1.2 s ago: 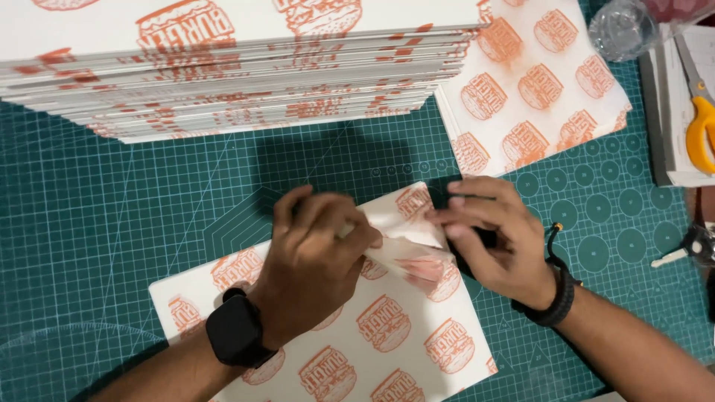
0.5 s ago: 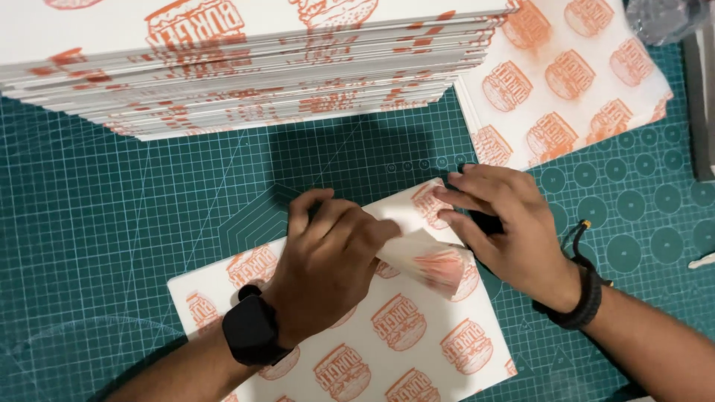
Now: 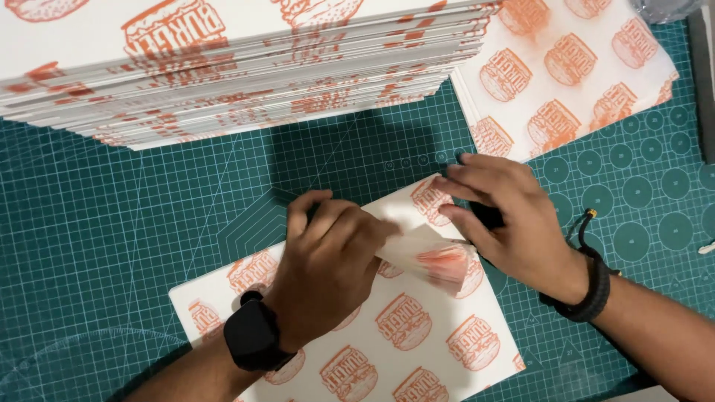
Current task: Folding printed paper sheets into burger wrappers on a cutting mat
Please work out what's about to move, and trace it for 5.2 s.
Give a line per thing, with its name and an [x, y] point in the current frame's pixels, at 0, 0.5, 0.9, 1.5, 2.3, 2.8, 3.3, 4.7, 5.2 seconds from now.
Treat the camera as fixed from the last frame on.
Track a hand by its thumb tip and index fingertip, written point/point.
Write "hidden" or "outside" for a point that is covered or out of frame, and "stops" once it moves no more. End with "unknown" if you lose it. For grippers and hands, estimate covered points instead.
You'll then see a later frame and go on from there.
thin bunch of burger-printed paper sheets: [349, 324] [350, 323] [355, 323] [367, 323] [346, 331] [346, 342] [363, 378] [50, 235] [31, 278]
left hand: [373, 234]/[390, 238] [381, 238]/[391, 242] [371, 237]/[392, 242] [365, 240]/[392, 246] [374, 235]/[388, 238] [370, 239]/[385, 247] [398, 285]/[413, 276] outside outside
right hand: [453, 214]/[457, 186] [450, 213]/[453, 183] [458, 212]/[462, 182] [456, 214]/[449, 195] [448, 212]/[451, 181] [463, 295]/[481, 230] [490, 304]/[583, 254] [476, 229]/[478, 189] [471, 216]/[476, 183]

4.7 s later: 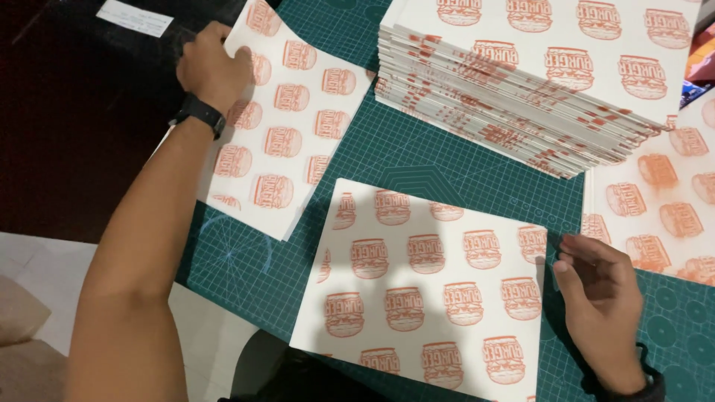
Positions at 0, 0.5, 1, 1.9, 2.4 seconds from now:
thin bunch of burger-printed paper sheets: [279, 117] [275, 125] [265, 132] [266, 132] [268, 142]
left hand: [240, 51]/[234, 39] [213, 49]/[199, 34] [214, 202]/[187, 140] [247, 226]/[238, 194] [246, 229]/[237, 188]
right hand: [562, 266]/[578, 241] [558, 261]/[576, 241] [558, 252]/[575, 235] [556, 256]/[570, 239] [575, 260]/[583, 244]

